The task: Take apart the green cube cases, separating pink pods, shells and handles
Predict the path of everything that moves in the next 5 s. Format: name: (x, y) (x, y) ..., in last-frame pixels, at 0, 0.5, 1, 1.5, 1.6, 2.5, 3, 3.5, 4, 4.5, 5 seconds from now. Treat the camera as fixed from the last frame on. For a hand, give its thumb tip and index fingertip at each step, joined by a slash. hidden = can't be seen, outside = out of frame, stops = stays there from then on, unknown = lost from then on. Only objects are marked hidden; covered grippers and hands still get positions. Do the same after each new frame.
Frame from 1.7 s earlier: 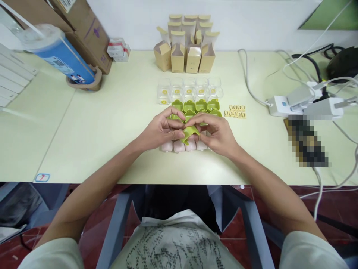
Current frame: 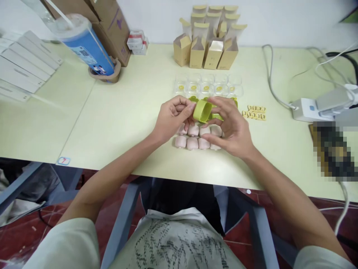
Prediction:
green plastic shell: (202, 111) (214, 117) (218, 116) (217, 112) (218, 114) (178, 102) (181, 103) (182, 102) stops
small yellow handle: (204, 118) (205, 115) (207, 114) (206, 112) (209, 114) (188, 101) (181, 96) (183, 96) (184, 96) (184, 96) hidden
green plastic shell: (184, 114) (184, 114) (184, 114) (184, 114) (184, 114) (184, 114) (184, 114) (184, 114) (184, 114) (182, 116) (180, 87)
small yellow handle: (244, 114) (244, 114) (244, 114) (244, 114) (244, 114) (244, 114) (244, 114) (244, 114) (244, 114) (245, 112) (248, 93)
left hand: (204, 104)/(193, 111) (213, 114)/(198, 118) (211, 113)/(198, 118) (211, 121)/(204, 110) (212, 124)/(205, 117) (177, 93)/(178, 96) (178, 99)/(178, 95) (178, 98)/(179, 101) (180, 105)/(180, 107) (177, 123)/(174, 123) (169, 99)/(173, 97)
right hand: (203, 136)/(207, 101) (204, 131)/(211, 108) (206, 134)/(217, 110) (207, 133)/(216, 104) (208, 133)/(215, 104) (225, 113)/(215, 107) (225, 113)/(214, 107) (225, 113)/(213, 108) (263, 91)/(254, 92) (240, 112)/(242, 112) (241, 100)/(241, 93)

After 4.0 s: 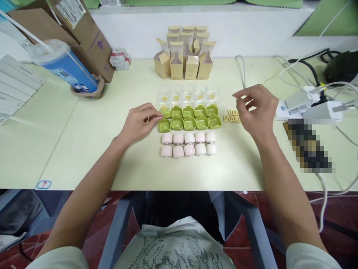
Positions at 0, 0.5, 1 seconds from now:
green plastic shell: (164, 126) (163, 128) (152, 105)
small yellow handle: (225, 118) (224, 118) (217, 103)
left hand: (162, 118)/(163, 119) (160, 134)/(158, 135) (146, 115)/(152, 111)
right hand: (234, 99)/(227, 100) (221, 118)/(223, 117) (215, 109)/(214, 102)

